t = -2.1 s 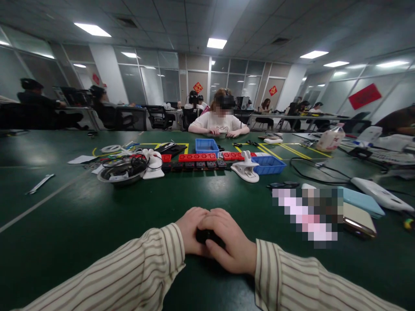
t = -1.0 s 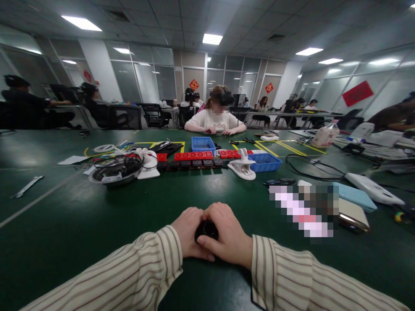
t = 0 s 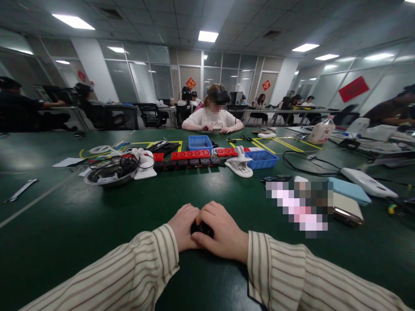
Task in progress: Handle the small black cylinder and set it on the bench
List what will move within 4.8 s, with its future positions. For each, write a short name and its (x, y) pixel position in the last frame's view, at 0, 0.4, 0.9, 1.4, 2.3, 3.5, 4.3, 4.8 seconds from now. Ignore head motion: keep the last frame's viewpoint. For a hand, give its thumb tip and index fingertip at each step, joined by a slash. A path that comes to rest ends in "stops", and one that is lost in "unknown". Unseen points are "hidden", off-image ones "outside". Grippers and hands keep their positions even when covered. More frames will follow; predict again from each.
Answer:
small black cylinder: (203, 230) (198, 232) (206, 226) (198, 231) (204, 228) (207, 226) (211, 226) (206, 232)
left hand: (206, 244)/(201, 227) (201, 240)/(202, 229) (209, 243)/(204, 223) (201, 236)/(198, 229) (203, 237)/(201, 224) (210, 245)/(207, 222) (211, 250)/(207, 219) (204, 242)/(203, 233)
right hand: (194, 236)/(200, 229) (205, 241)/(197, 245) (192, 233)/(201, 221) (204, 237)/(197, 242) (200, 234)/(196, 224) (203, 229)/(208, 218) (202, 229)/(207, 218) (211, 238)/(201, 235)

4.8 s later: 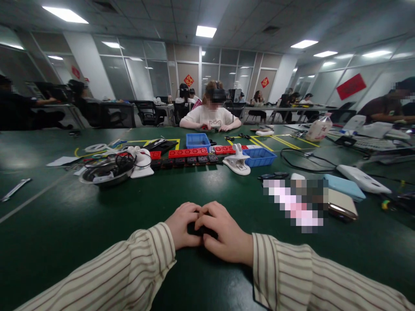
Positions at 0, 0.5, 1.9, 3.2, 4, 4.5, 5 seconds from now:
left hand: (201, 239)/(200, 231) (209, 245)/(203, 222) (204, 244)/(206, 231) (211, 257)/(209, 217) (207, 242)/(208, 223) (211, 266)/(204, 203) (213, 249)/(205, 220)
right hand: (208, 236)/(198, 232) (197, 228)/(204, 219) (207, 243)/(202, 250) (199, 233)/(204, 220) (203, 228)/(197, 223) (225, 221)/(226, 204) (204, 225)/(211, 208)

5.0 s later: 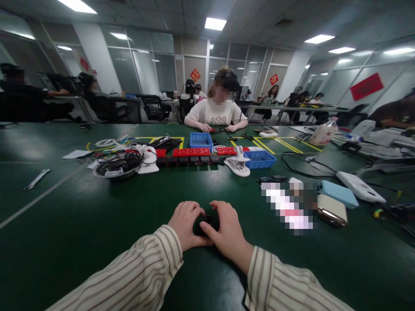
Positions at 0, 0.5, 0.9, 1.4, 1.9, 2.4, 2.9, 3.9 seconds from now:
small black cylinder: (207, 223) (202, 232) (204, 226) (204, 228) (207, 225) (207, 229) (204, 233) (202, 233)
left hand: (210, 243)/(204, 218) (199, 235)/(205, 227) (204, 236)/(203, 222) (201, 238)/(204, 225) (206, 240)/(201, 228) (204, 240)/(205, 215) (202, 242)/(206, 229) (201, 241)/(207, 225)
right hand: (203, 222)/(210, 207) (205, 232)/(196, 226) (196, 230)/(203, 218) (202, 233)/(197, 229) (201, 227)/(204, 223) (200, 235)/(201, 216) (205, 236)/(196, 232) (204, 238)/(195, 230)

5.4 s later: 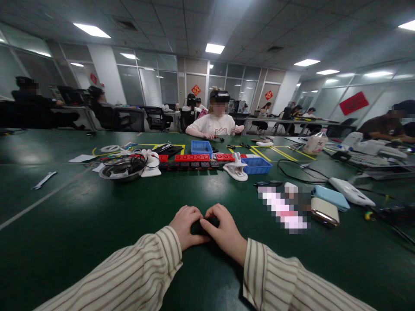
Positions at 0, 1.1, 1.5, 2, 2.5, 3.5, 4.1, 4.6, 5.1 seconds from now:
left hand: (208, 239)/(203, 224) (204, 237)/(206, 223) (201, 239)/(206, 227) (205, 240)/(205, 223) (200, 239)/(206, 228) (199, 239)/(203, 228) (209, 272)/(210, 210) (209, 252)/(201, 244) (174, 189)/(172, 202)
right hand: (203, 220)/(207, 221) (203, 224)/(201, 221) (207, 228)/(195, 232) (201, 226)/(204, 224) (203, 233)/(201, 238) (198, 232)/(201, 227) (214, 226)/(197, 211) (194, 241)/(175, 239) (234, 296)/(173, 304)

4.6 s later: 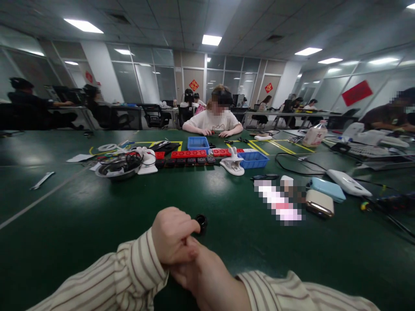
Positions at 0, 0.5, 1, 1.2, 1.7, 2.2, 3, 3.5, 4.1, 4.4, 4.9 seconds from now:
small black cylinder: (201, 224) (201, 224) (201, 224) (201, 224) (201, 224) (197, 227) (197, 233) (199, 227) (196, 232) (200, 226) (196, 231)
left hand: (195, 244)/(192, 237) (165, 185)/(165, 198) (178, 192)/(183, 204) (177, 190)/(178, 183) (203, 245)/(197, 215) (196, 238)/(202, 223) (196, 242)/(202, 228) (202, 250)/(199, 221) (201, 249)/(203, 219) (201, 243)/(201, 225) (200, 245)/(205, 213)
right hand: (184, 234)/(166, 233) (208, 285)/(152, 293) (216, 199)/(211, 201) (218, 194)/(216, 209) (201, 218)/(206, 203) (201, 231)/(190, 220) (200, 233)/(190, 229) (188, 235)/(197, 222) (194, 237)/(187, 223) (191, 232)/(197, 222) (200, 233)/(188, 222)

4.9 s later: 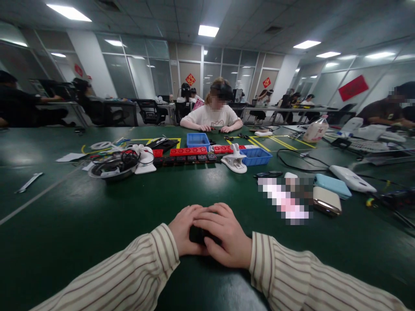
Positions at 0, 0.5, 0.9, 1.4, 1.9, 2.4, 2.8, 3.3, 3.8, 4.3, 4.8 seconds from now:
small black cylinder: (202, 236) (206, 229) (204, 232) (207, 226) (202, 234) (207, 228) (202, 233) (208, 229) (201, 231) (207, 227) (201, 233)
left hand: (205, 249)/(209, 215) (204, 243)/(205, 227) (207, 249)/(210, 220) (211, 248)/(204, 224) (204, 243)/(206, 231) (208, 244)/(205, 226) (201, 242)/(207, 228) (210, 251)/(208, 221) (204, 237)/(206, 229) (207, 242)/(206, 221) (202, 241)/(207, 229)
right hand: (206, 239)/(193, 228) (198, 236)/(203, 225) (208, 239)/(197, 227) (197, 232)/(206, 222) (205, 238)/(196, 232) (200, 232)/(203, 223) (207, 234)/(196, 232) (199, 235)/(201, 223) (209, 233)/(198, 235) (199, 234)/(201, 220) (210, 238)/(199, 239)

